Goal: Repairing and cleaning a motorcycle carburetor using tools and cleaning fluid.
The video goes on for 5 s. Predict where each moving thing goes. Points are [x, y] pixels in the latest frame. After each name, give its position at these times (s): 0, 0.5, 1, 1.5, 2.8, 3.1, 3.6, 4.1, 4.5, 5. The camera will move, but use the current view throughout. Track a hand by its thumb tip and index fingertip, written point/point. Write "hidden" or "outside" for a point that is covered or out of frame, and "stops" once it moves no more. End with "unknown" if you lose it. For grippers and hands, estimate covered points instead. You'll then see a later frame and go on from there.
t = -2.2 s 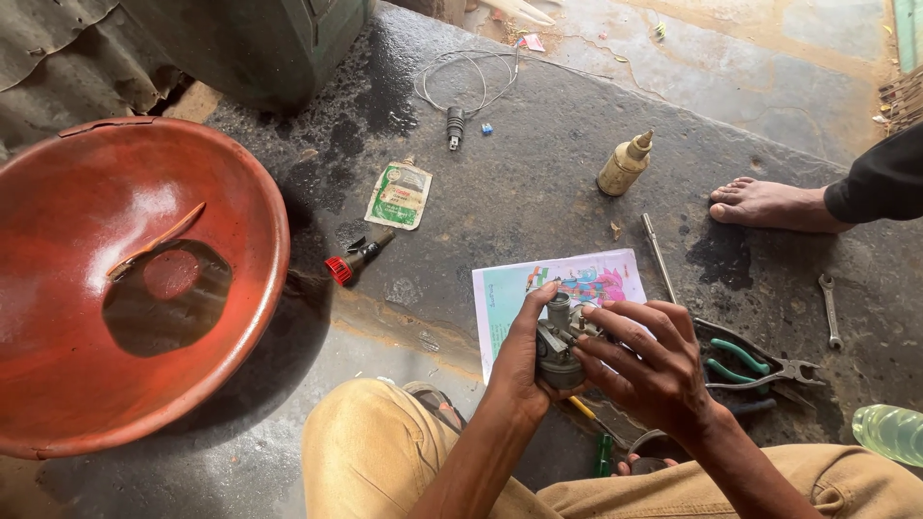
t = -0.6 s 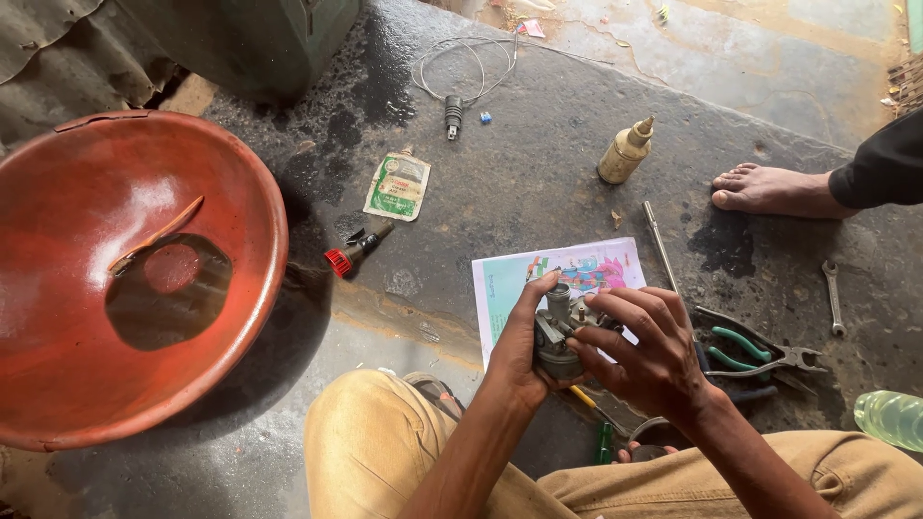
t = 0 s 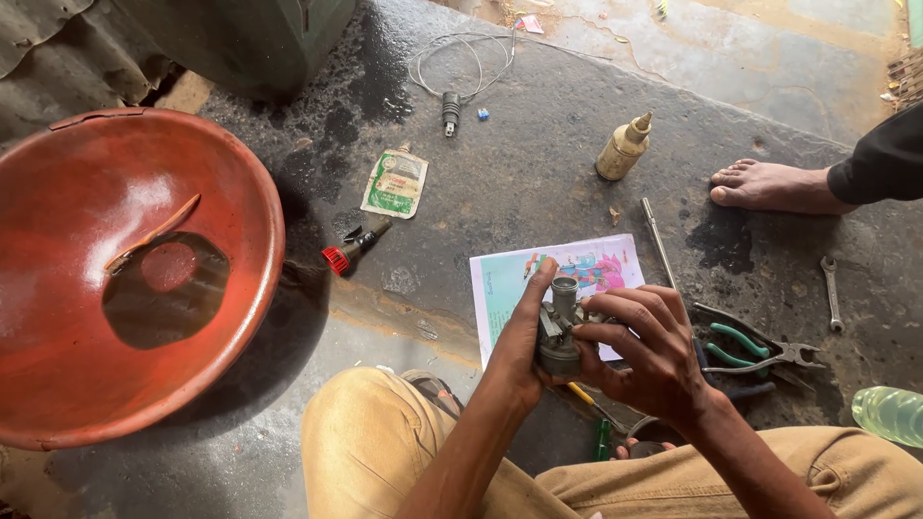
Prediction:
grey metal carburetor: [561, 329] [559, 331] [554, 317] [557, 309] [554, 306] [554, 305] [532, 299] [528, 302] [528, 307] [507, 297]
green-handled screwdriver with yellow shaft: [604, 425] [604, 425] [604, 425] [604, 425] [604, 425] [604, 425] [607, 427] [591, 408] [548, 417] [529, 394]
left hand: [544, 265]/[576, 289] [550, 271]/[575, 294] [545, 260]/[568, 280] [546, 253]/[566, 272] [543, 253]/[564, 269] [534, 251]/[559, 274] [504, 245]/[535, 266] [494, 247]/[535, 264] [495, 247]/[538, 265] [467, 241]/[508, 257]
right hand: [574, 349]/[580, 335] [570, 350]/[581, 335] [566, 331]/[571, 317] [569, 316]/[575, 300] [563, 318]/[569, 306] [594, 307]/[597, 287] [594, 441]/[626, 424] [593, 447]/[601, 422] [560, 408]/[576, 386] [528, 409]/[538, 402]

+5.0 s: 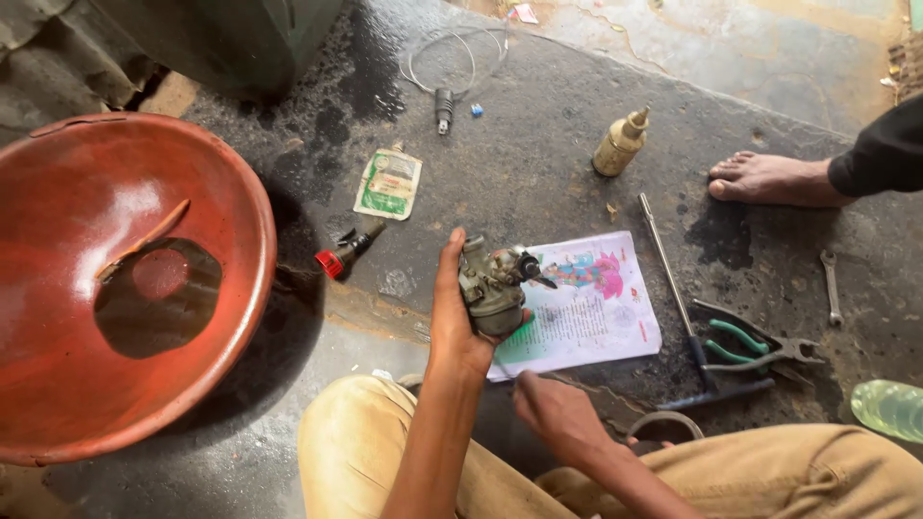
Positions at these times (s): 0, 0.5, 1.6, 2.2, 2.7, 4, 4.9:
grey metal carburetor: [493, 287] [499, 295] [548, 321] [516, 297] [522, 303] [541, 322] [518, 303]
green-handled screwdriver with yellow shaft: [519, 382] [540, 327] [608, 297] [582, 274] [582, 277] [597, 314] [677, 302]
left hand: [453, 232]/[495, 247] [449, 237]/[507, 252] [528, 278]/[570, 281] [491, 252]/[525, 264] [497, 256]/[530, 267] [529, 271]/[552, 288] [488, 272]/[515, 275]
right hand: [518, 397]/[528, 390] [535, 336]/[540, 323] [605, 299]/[582, 296] [619, 306]/[610, 289] [627, 302]/[614, 288] [591, 327]/[576, 295] [693, 301]/[673, 281]

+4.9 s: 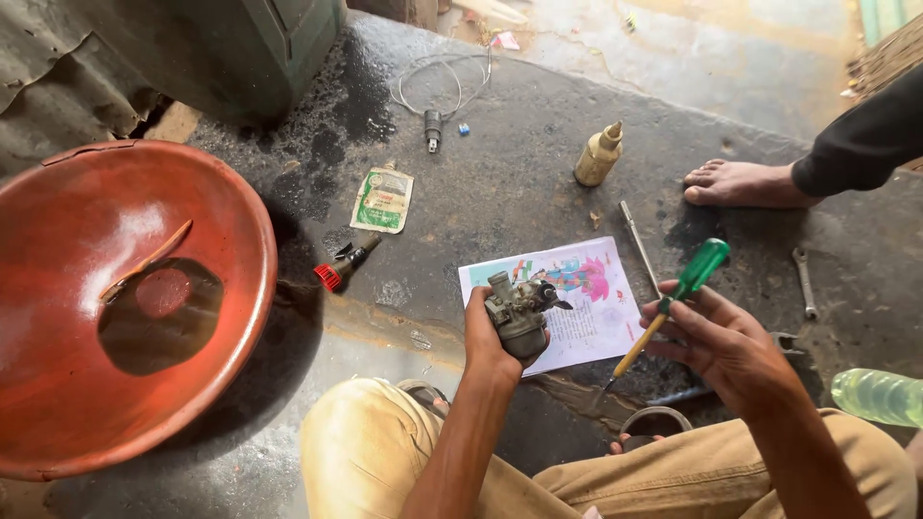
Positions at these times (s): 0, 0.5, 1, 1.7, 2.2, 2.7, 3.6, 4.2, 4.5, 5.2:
grey metal carburetor: [518, 314] [533, 319] [541, 323] [544, 324] stops
green-handled screwdriver with yellow shaft: [668, 306] [775, 270] [690, 278] [662, 279] [632, 314] [641, 333] [633, 339] [633, 334] [628, 338] [637, 339]
left hand: [487, 286]/[513, 288] [498, 291]/[527, 293] [509, 292]/[539, 295] [511, 296]/[542, 296] [508, 294]/[537, 297] [515, 292]/[543, 298] stops
right hand: [683, 305]/[664, 287] [786, 274]/[821, 241] [696, 281]/[839, 219] [654, 281]/[786, 241] [634, 325]/[723, 284] [675, 351]/[731, 314] [678, 371]/[704, 328] [666, 366]/[697, 314] [660, 365]/[691, 312] [655, 360]/[694, 314]

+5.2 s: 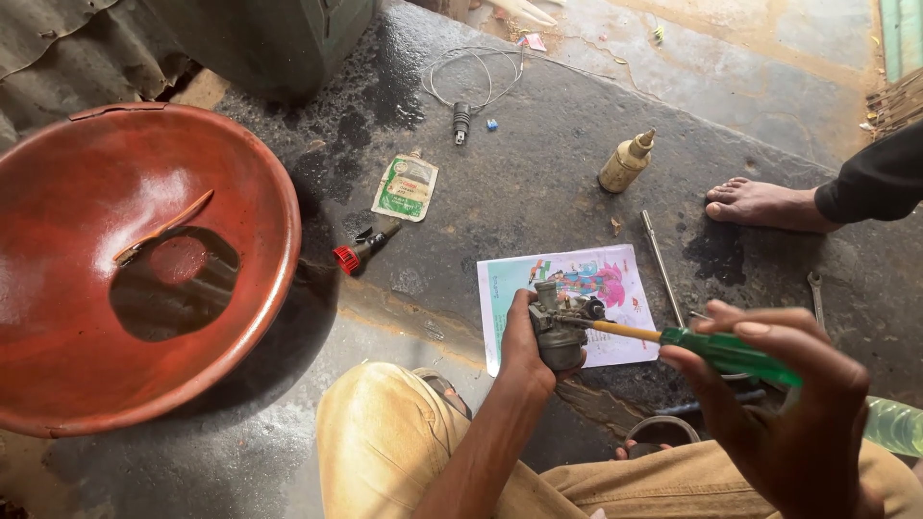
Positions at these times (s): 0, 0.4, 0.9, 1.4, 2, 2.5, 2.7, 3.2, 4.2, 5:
green-handled screwdriver with yellow shaft: [671, 339] [669, 333] [666, 339] [668, 343] [665, 335] [665, 334] [666, 338] [666, 330] [686, 334] [699, 364]
right hand: [686, 361]/[736, 316] [689, 359]/[751, 312] [689, 368]/[740, 317] [680, 360]/[776, 325] [683, 361]/[758, 323] [687, 356]/[766, 315] [678, 356]/[768, 328] [686, 352]/[767, 314] [737, 365]/[751, 323] [757, 417]/[739, 387]

